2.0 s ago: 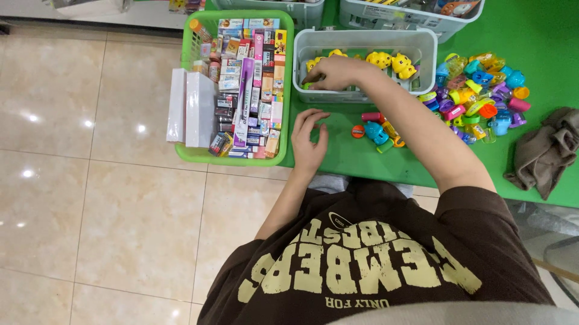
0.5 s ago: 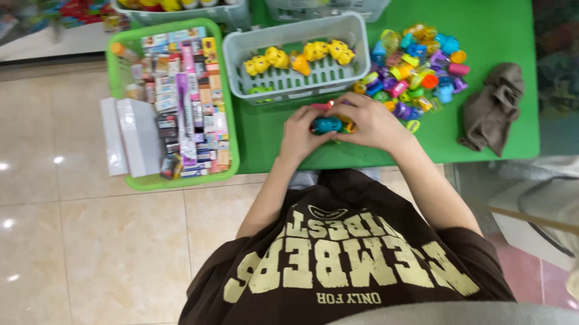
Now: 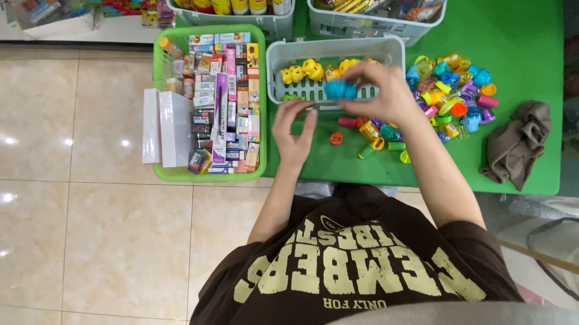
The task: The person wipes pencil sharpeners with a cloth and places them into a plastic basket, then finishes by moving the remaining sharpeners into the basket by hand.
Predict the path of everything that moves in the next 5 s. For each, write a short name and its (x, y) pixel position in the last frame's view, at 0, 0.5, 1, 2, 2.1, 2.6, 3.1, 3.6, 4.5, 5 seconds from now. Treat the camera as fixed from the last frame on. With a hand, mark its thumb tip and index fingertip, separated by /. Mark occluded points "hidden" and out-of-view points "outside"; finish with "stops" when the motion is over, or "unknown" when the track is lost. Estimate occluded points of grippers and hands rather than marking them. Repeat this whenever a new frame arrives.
teal animal-shaped sharpener: (341, 89) (310, 91) (308, 92) stops
light blue sharpener: (413, 75) (413, 75) (413, 75) (413, 75) (413, 75) (398, 70) (419, 44) (324, 90) (321, 90) (320, 93)
left hand: (315, 113)/(311, 103) (302, 93)/(304, 87) (307, 95)/(308, 88) (364, 127)/(368, 120) (357, 128)/(360, 121) (367, 132)/(369, 124) (324, 106)/(326, 97) (308, 103)/(313, 89) (309, 103)/(313, 93) (321, 74)/(303, 94)
right hand: (341, 107)/(342, 81) (318, 91)/(314, 84) (305, 92)/(304, 82) (425, 85)/(430, 77) (420, 83)/(429, 75) (391, 92)/(392, 63) (408, 70)/(416, 36) (336, 96)/(321, 81) (327, 99)/(321, 83) (329, 95)/(323, 86)

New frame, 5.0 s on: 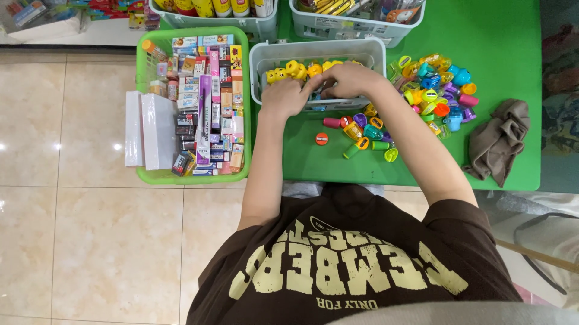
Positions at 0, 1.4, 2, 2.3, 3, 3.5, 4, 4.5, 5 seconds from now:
teal animal-shaped sharpener: (460, 76) (460, 76) (464, 71) (481, 69) (337, 93) (337, 91) (359, 87) (359, 87) hidden
small turquoise sharpener: (425, 70) (425, 70) (425, 70) (425, 70) (425, 70) (425, 70) (425, 65) (425, 59) (354, 75)
left hand: (317, 76)/(299, 96) (395, 115)/(403, 97) (395, 116)/(403, 102) (374, 109)/(378, 96) (327, 89)/(325, 87) (332, 86)/(330, 81) (392, 102)/(399, 91) (347, 87)/(352, 77) (352, 89)/(341, 90)
right hand: (324, 97)/(318, 88) (421, 111)/(426, 82) (440, 85)/(456, 62) (461, 79)/(479, 65) (344, 100)/(339, 87) (342, 95)/(334, 83) (443, 59)/(445, 48) (419, 72)/(427, 53) (355, 82)/(351, 66)

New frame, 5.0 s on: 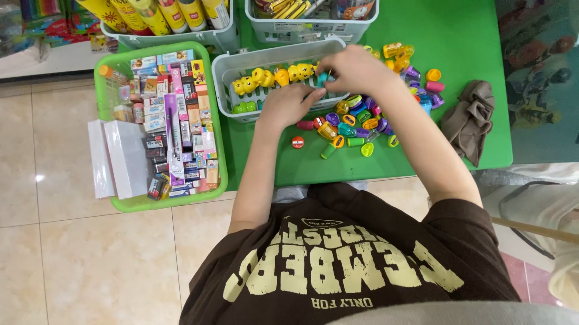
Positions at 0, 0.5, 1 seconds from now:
small turquoise sharpener: (323, 79) (327, 85) (332, 91)
right hand: (325, 86)/(319, 70) (325, 85)/(318, 86) (326, 73)/(315, 66)

